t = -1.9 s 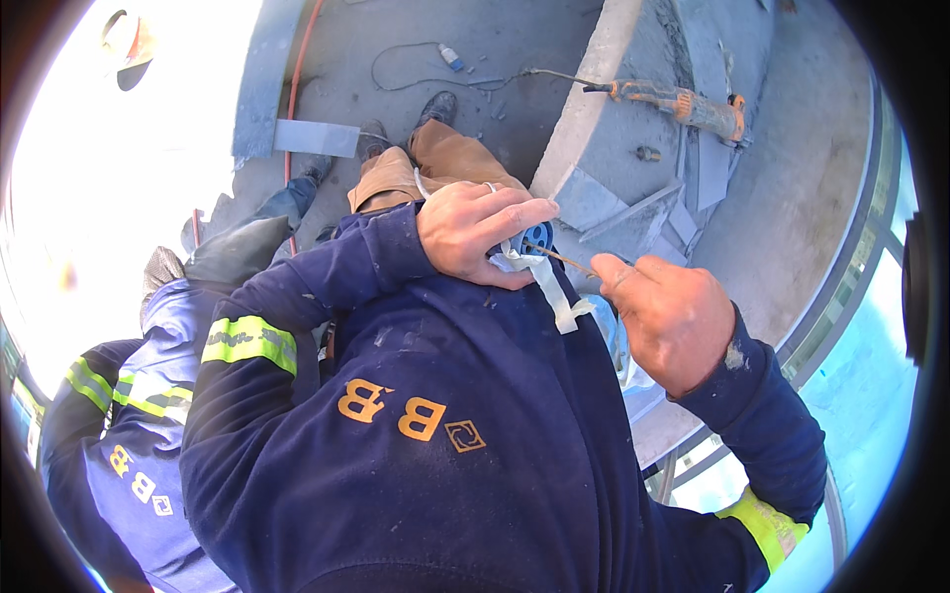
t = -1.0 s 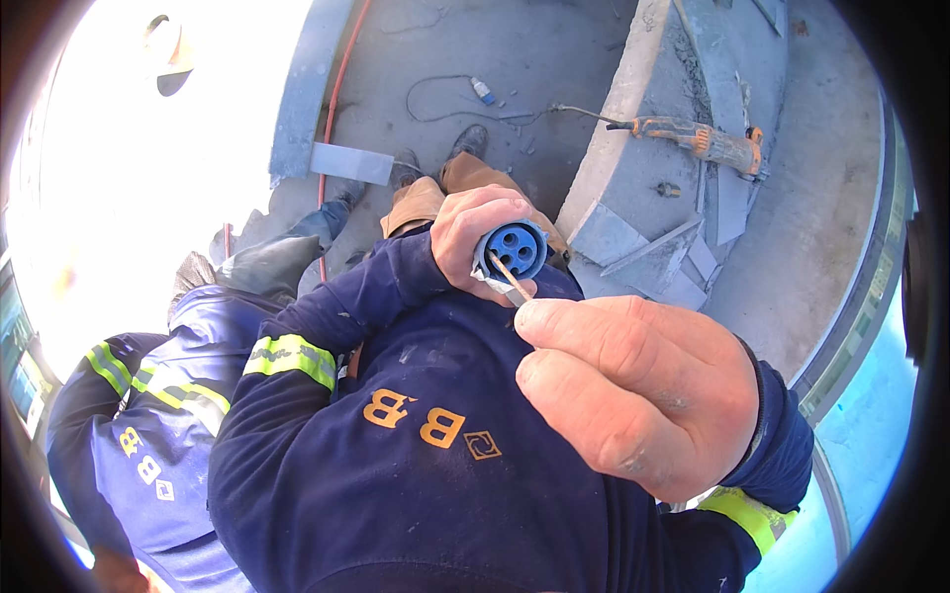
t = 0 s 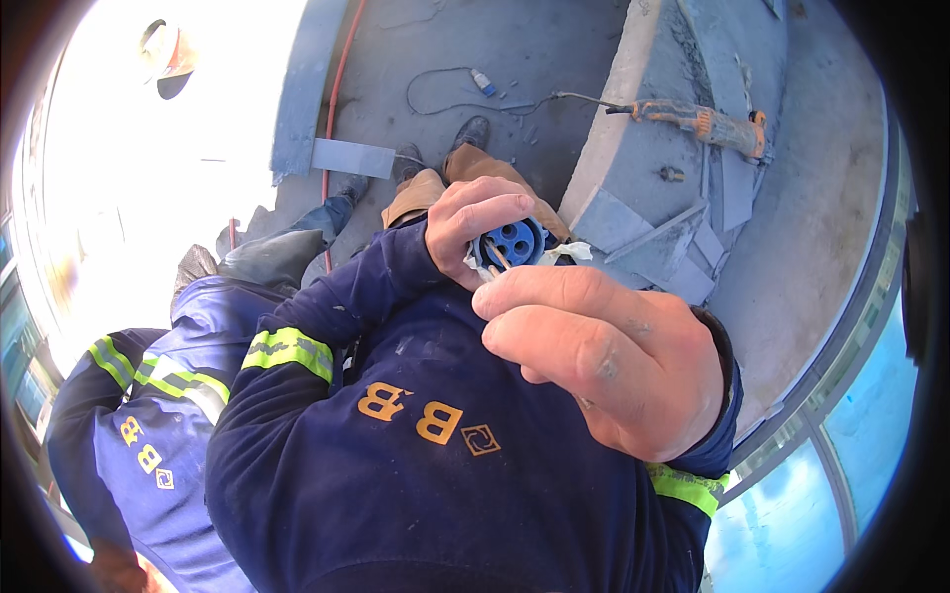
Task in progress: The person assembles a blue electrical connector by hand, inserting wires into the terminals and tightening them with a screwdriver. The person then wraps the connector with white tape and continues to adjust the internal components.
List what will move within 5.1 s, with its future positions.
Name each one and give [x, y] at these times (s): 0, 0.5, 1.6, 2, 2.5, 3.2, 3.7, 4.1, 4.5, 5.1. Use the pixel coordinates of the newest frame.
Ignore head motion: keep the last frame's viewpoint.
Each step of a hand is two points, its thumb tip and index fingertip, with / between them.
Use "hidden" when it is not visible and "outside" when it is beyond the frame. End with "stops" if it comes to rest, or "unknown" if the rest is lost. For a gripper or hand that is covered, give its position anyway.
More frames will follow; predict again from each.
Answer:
blue electrical connector with white tape: [511, 242] [522, 231] [506, 230] [505, 236] [505, 227] [507, 222] [515, 229] [520, 223] [492, 199] [281, 245]
bent metal wire tool: [502, 261] [632, 311] [611, 337] [577, 333] [552, 321] [595, 380] [556, 330] [528, 374] [506, 276] [196, 280]
left hand: [528, 287]/[523, 202] [538, 271]/[544, 192] [522, 253]/[512, 183] [521, 250]/[507, 188] [526, 253]/[509, 177] [529, 267]/[509, 177] [538, 264]/[516, 180] [550, 232]/[528, 176] [519, 238]/[486, 162] [324, 244]/[247, 221]
right hand: [524, 349]/[494, 334] [638, 471]/[688, 414] [555, 414]/[669, 303] [510, 388]/[624, 309] [484, 346]/[589, 304] [513, 369]/[520, 329] [494, 319]/[545, 300] [507, 332]/[495, 304] [459, 279]/[446, 248] [193, 313]/[186, 251]

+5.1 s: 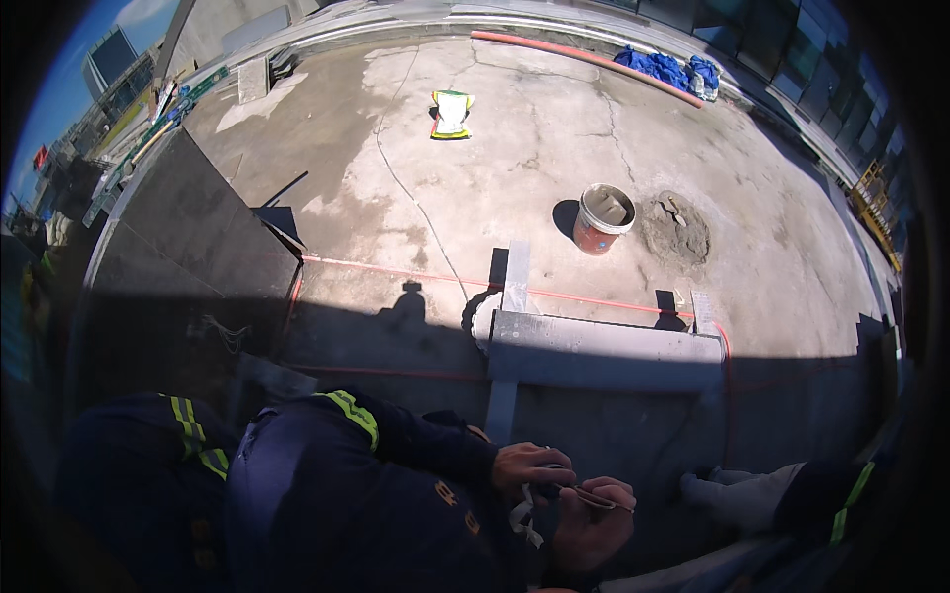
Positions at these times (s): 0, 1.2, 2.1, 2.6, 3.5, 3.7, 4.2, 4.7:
blue electrical connector with white tape: [546, 486] [552, 486] [567, 506] [559, 516] [565, 508] [567, 516] [566, 505] [574, 493]
bent metal wire tool: [592, 498] [590, 491] [598, 515] [592, 524] [561, 543] [600, 528] [558, 552] [609, 521]
left hand: [544, 509]/[572, 475] [535, 517]/[577, 467] [542, 530]/[591, 491] [534, 536]/[585, 504] [546, 530]/[591, 498] [544, 536]/[595, 504] [550, 521]/[589, 499] [564, 513]/[593, 499]
right hand: [569, 488]/[598, 480] [582, 532]/[589, 517] [570, 561]/[588, 555] [566, 554]/[586, 553] [547, 542]/[574, 540] [568, 538]/[586, 543] [554, 546]/[578, 534] [592, 515]/[619, 506]

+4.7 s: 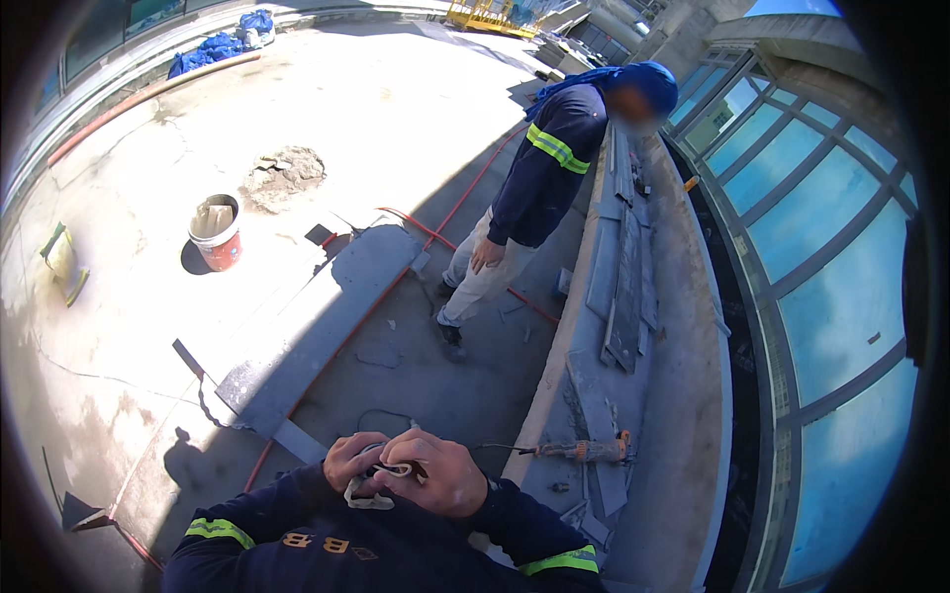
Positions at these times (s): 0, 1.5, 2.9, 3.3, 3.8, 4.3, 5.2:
blue electrical connector with white tape: [374, 463] [311, 439] [318, 477] [345, 469] [364, 454] [352, 468] [342, 474]
bent metal wire tool: [398, 470] [327, 448] [316, 487] [351, 465] [377, 437] [367, 474] [364, 488]
left hand: [390, 480]/[390, 449] [347, 449]/[322, 427] [332, 473]/[311, 459] [360, 470]/[343, 444] [370, 456]/[365, 439] [367, 471]/[364, 459] [374, 485]/[318, 435]
right hand: [382, 480]/[386, 456] [338, 441]/[311, 452] [336, 474]/[321, 485] [390, 463]/[360, 467] [376, 447]/[354, 435] [408, 473]/[390, 471] [419, 487]/[365, 484]

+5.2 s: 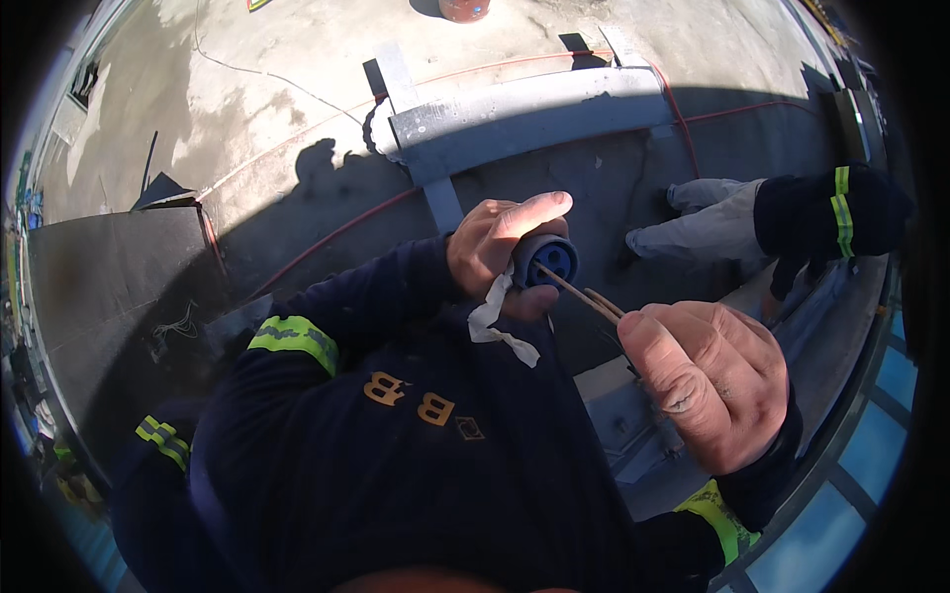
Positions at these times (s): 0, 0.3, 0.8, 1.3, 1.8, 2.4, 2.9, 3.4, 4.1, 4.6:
blue electrical connector with white tape: [546, 262] [538, 255] [534, 243] [551, 263] [554, 333] [546, 335] [534, 337] [527, 352] [527, 340] [566, 295]
bent metal wire tool: [603, 305] [588, 295] [579, 263] [615, 301] [590, 368] [577, 375] [560, 359] [554, 365] [546, 374] [633, 358]
left hand: [559, 298]/[566, 201] [543, 283]/[542, 195] [542, 249]/[541, 185] [550, 283]/[573, 240] [540, 361]/[575, 323] [530, 347]/[559, 334] [512, 340]/[552, 348] [513, 355]/[537, 357] [517, 357]/[540, 354] [546, 333]/[609, 281]
right hand: [648, 348]/[637, 308] [623, 322]/[622, 285] [584, 265]/[587, 292] [616, 328]/[639, 304] [603, 381]/[615, 351] [575, 385]/[585, 391] [567, 402]/[575, 368] [547, 397]/[552, 379] [533, 390]/[552, 364] [622, 409]/[647, 364]

